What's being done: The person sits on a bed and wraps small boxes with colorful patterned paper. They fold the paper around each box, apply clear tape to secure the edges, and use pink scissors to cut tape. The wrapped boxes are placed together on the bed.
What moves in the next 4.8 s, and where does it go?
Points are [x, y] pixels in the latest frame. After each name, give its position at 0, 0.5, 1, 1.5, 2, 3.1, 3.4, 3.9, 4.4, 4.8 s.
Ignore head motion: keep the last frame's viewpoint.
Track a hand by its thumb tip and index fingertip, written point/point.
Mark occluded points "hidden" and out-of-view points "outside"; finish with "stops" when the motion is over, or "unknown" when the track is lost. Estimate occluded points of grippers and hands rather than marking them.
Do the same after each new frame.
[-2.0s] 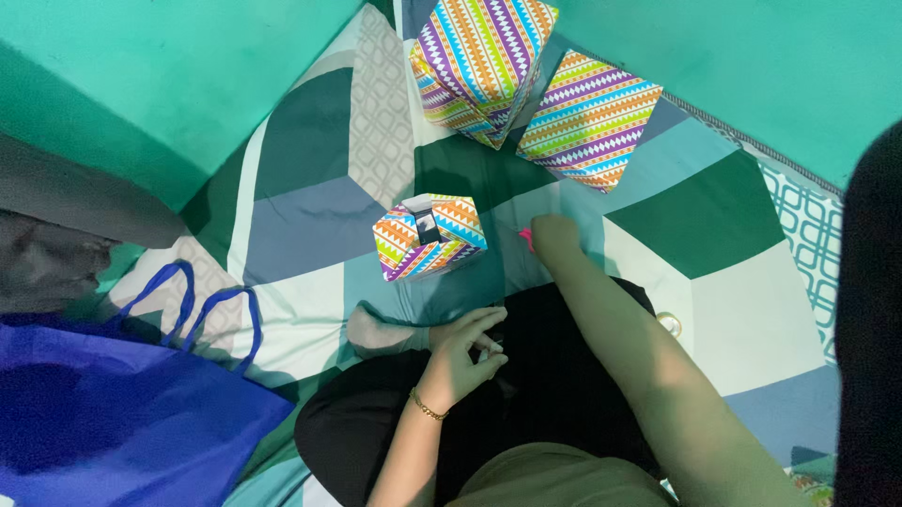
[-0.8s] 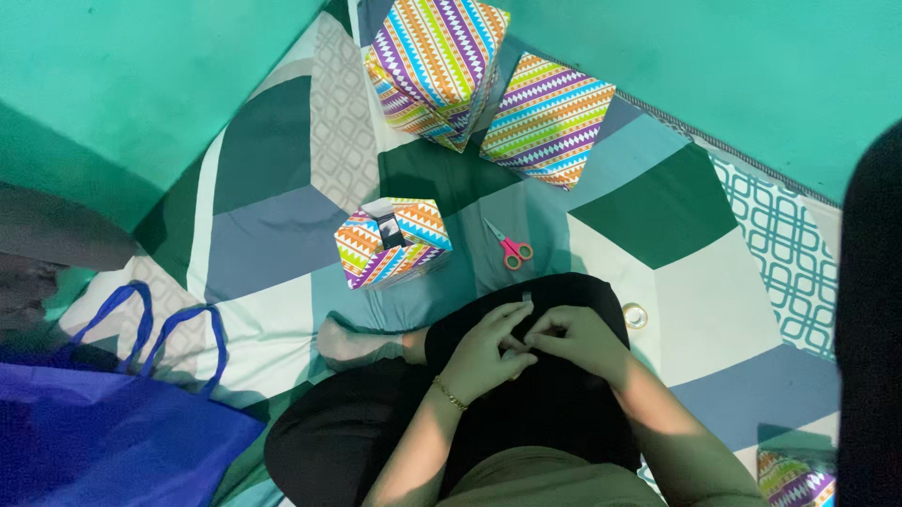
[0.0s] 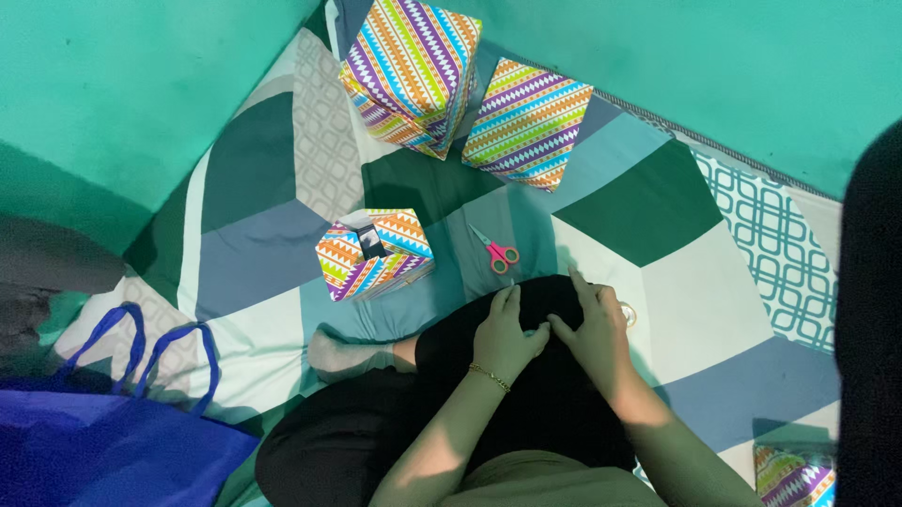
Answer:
small box wrapped in patterned paper: [375, 253] [375, 253] [375, 253] [375, 253] [375, 253] [376, 266] [372, 266] [370, 267] [373, 271] [368, 275]
left hand: [546, 330]/[512, 291] [498, 329]/[466, 278] [457, 358]/[426, 302] [434, 357]/[401, 301] [392, 326]/[343, 286] [365, 279]/[338, 252] [363, 285]/[356, 271] [365, 288]/[358, 281] [379, 308]/[372, 285] [377, 309]/[370, 287]
right hand: [551, 320]/[574, 270] [554, 308]/[568, 263] [457, 319]/[446, 301] [442, 310]/[433, 311] [434, 281]/[436, 271] [395, 266]/[399, 186] [398, 268]/[385, 204] [378, 290]/[356, 254] [388, 271]/[369, 235] [378, 281]/[384, 282]

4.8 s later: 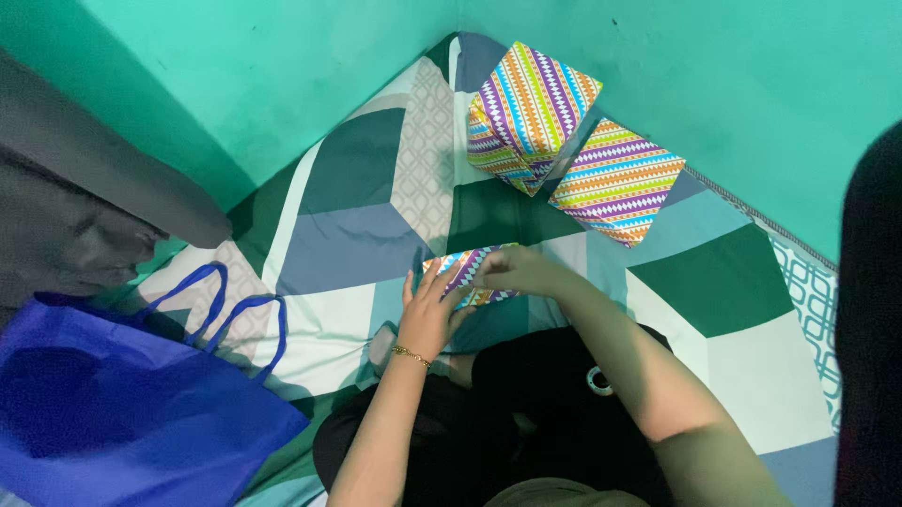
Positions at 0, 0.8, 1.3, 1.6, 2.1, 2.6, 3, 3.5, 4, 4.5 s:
small box wrapped in patterned paper: [471, 277] [471, 277] [472, 275] [473, 274] [471, 273] [470, 272] [470, 273] [470, 274] [472, 272] [478, 257]
left hand: [470, 312]/[470, 289] [470, 308]/[467, 294] [466, 298]/[464, 295] [466, 297]/[464, 293] [464, 298]/[465, 293] [464, 302]/[467, 290] [466, 305]/[467, 289] [466, 307]/[468, 288] [463, 299]/[464, 282] [542, 324]/[542, 296]
right hand: [481, 284]/[483, 287] [481, 295]/[474, 289] [478, 297]/[471, 287] [478, 298]/[471, 288] [477, 298]/[469, 287] [477, 297]/[472, 277] [474, 288]/[472, 263] [473, 282]/[475, 263] [503, 269]/[497, 250] [657, 345]/[653, 331]

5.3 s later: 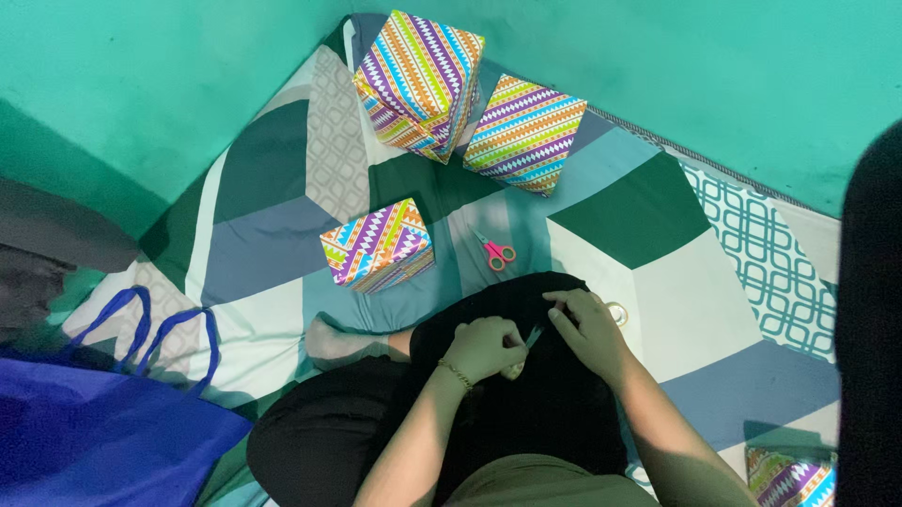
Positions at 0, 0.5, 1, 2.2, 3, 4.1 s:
pink scissors: [493, 251] [493, 251] [493, 251] [493, 251] [499, 245] [514, 230]
roll of clear tape: [513, 366] [475, 343] [457, 350] [459, 379] [405, 297] [400, 293]
left hand: [521, 356]/[515, 353] [465, 326]/[462, 325] [444, 328]/[446, 323] [466, 379]/[455, 362] [395, 282]/[392, 262] [387, 283]/[383, 255]
right hand: [552, 312]/[548, 295] [488, 364]/[487, 339] [452, 374]/[456, 370] [464, 344]/[460, 338] [509, 274]/[518, 254] [511, 240]/[515, 228]

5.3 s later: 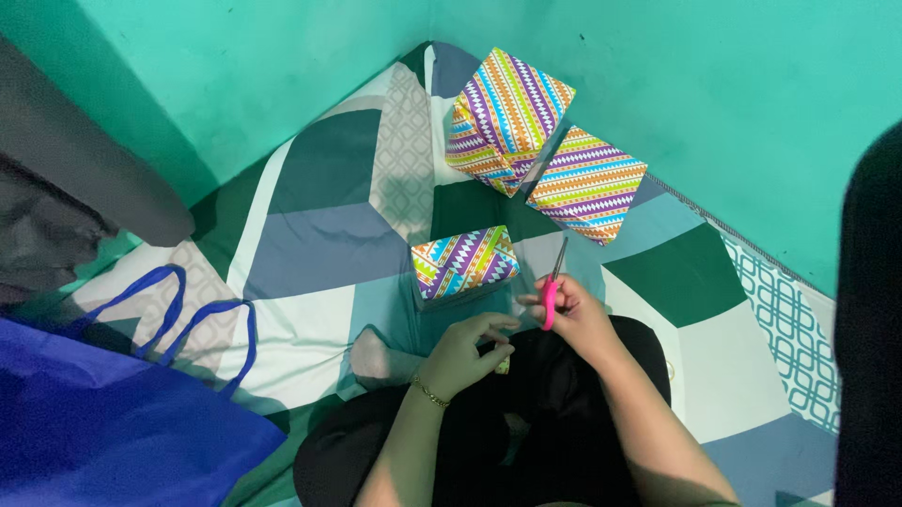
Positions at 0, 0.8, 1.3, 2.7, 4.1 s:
pink scissors: [551, 289] [538, 301] [565, 344] [555, 364] [554, 290]
right hand: [533, 311]/[535, 287] [521, 313]/[531, 290] [558, 369]/[554, 332] [575, 392]/[553, 375] [537, 350]/[529, 347]

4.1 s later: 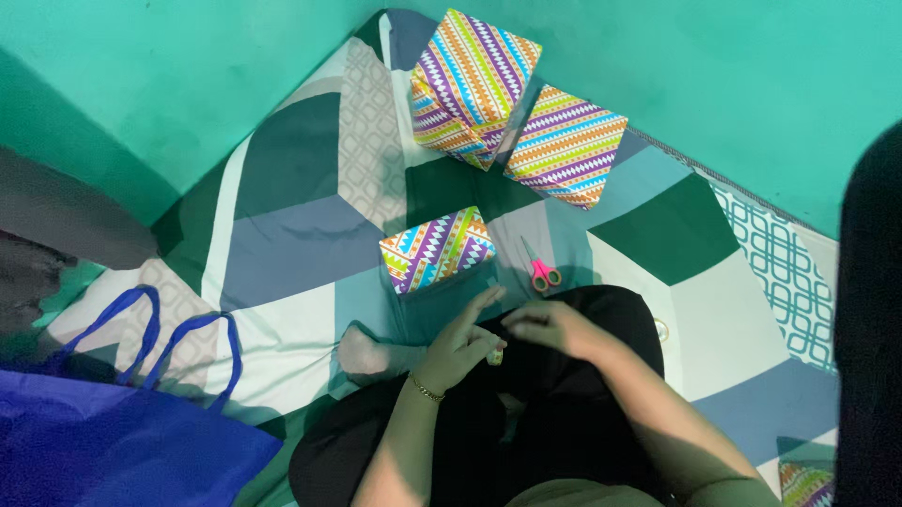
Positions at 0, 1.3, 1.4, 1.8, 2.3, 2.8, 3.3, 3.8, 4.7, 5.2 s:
roll of clear tape: [495, 353] [572, 330] [570, 331] [573, 347] stops
left hand: [492, 343]/[493, 290] [591, 325]/[551, 270] [588, 325]/[547, 274] [569, 320]/[516, 277] [506, 331]/[445, 277] [509, 337]/[466, 298] [466, 303]/[447, 260] [471, 282]/[460, 251] stops
right hand: [519, 331]/[512, 327] [599, 322]/[610, 313] [595, 324]/[628, 290] [597, 332]/[640, 286] [542, 303]/[533, 275] [496, 282]/[491, 284] [509, 254]/[505, 255] [481, 234]/[482, 238] [479, 236]/[482, 242] [469, 242]/[485, 247]

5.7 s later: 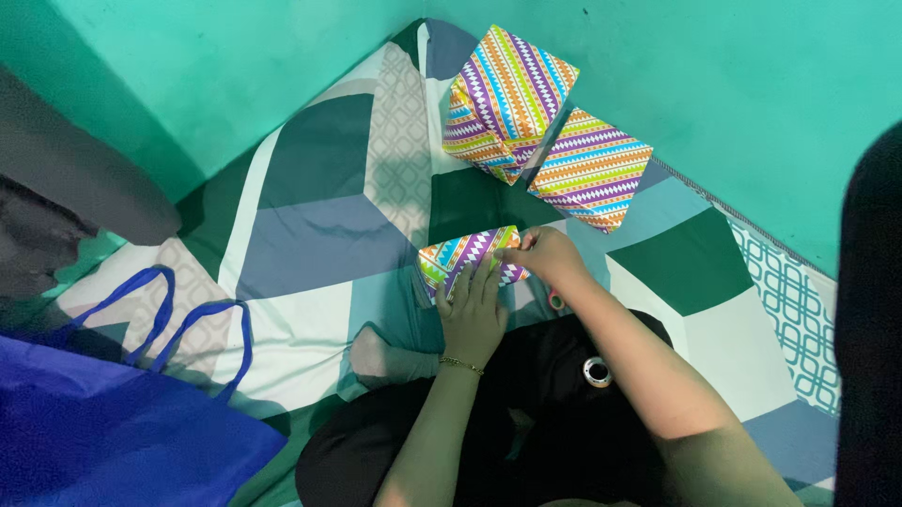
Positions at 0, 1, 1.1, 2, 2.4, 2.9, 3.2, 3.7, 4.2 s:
roll of clear tape: [598, 370] [598, 370] [598, 370] [608, 364] [597, 368] [575, 389] [567, 389] [568, 409] [558, 405]
left hand: [497, 301]/[494, 268] [493, 301]/[491, 270] [492, 304]/[491, 269] [621, 367]/[608, 350] [603, 375]/[595, 372] [579, 369]/[577, 371] [571, 375]/[567, 376] [577, 391]/[565, 362] [572, 403]/[583, 384]
right hand: [498, 257]/[532, 259] [502, 250]/[517, 246] [517, 253]/[525, 245] [659, 315]/[658, 310] [638, 333]/[635, 327] [634, 340]/[626, 332] [612, 351]/[575, 341] [589, 367]/[587, 360] [574, 365]/[568, 355]

